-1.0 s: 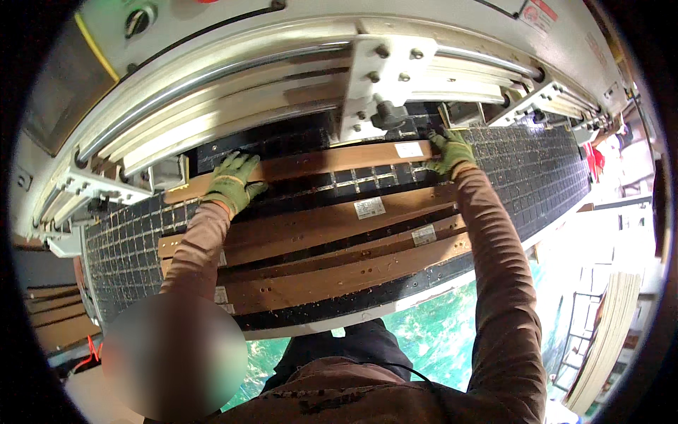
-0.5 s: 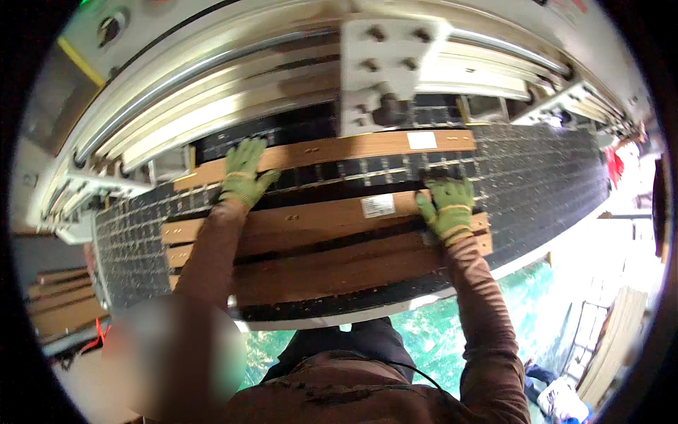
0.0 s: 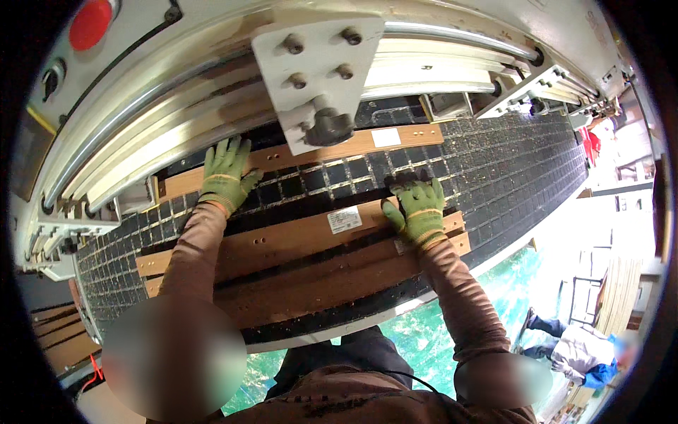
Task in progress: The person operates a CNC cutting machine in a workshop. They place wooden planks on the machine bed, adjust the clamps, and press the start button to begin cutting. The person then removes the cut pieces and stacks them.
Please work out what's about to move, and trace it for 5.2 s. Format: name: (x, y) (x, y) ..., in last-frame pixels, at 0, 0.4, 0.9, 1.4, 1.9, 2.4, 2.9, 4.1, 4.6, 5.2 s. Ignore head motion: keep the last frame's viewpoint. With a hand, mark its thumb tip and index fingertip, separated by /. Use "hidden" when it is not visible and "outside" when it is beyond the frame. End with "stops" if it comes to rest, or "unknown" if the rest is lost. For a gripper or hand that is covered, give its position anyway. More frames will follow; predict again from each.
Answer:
long brown wooden plank with white label: (297, 155) (273, 152) (244, 150) (216, 148) hidden hidden hidden hidden hidden hidden
long brown wooden plank with white label: (299, 233) (299, 233) (286, 239) (269, 206) (281, 154) (261, 151) (252, 159) (262, 141) (262, 141) hidden
long brown wooden plank with white label: (302, 251) (302, 251) (302, 251) (302, 251) (302, 251) (302, 251) (302, 251) (293, 214) (289, 161) (265, 155)
left hand: (257, 174)/(247, 142) (246, 148)/(236, 137) (253, 150)/(234, 143) (251, 226)/(249, 199) (228, 184)/(220, 141) (222, 177)/(225, 151) (231, 179)/(229, 153) (256, 249)/(250, 213) (247, 188)/(246, 155) (240, 165)/(236, 158)
right hand: (386, 206)/(395, 187) (383, 209)/(391, 186) (399, 217)/(390, 192) (409, 187)/(409, 157) (373, 144)/(377, 129) (377, 127)/(386, 118) (377, 129)/(387, 124) (388, 198)/(373, 166) (372, 152)/(371, 128) (362, 137)/(362, 116)

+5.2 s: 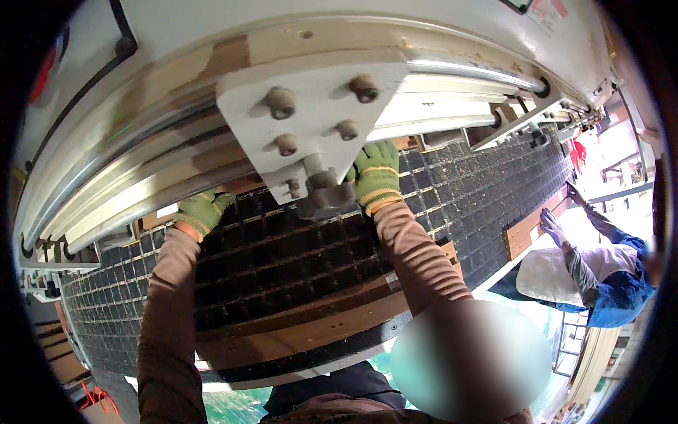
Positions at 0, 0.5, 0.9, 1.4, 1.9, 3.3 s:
left hand: (223, 196)/(219, 188) (213, 218)/(209, 199) (223, 209)/(217, 187) (230, 207)/(218, 185) (223, 193)/(217, 181) (208, 208)/(205, 200)
right hand: (350, 167)/(350, 145) (368, 176)/(374, 166) (366, 178)/(373, 166) (367, 178)/(374, 166) (367, 178)/(375, 167) (342, 170)/(350, 152)

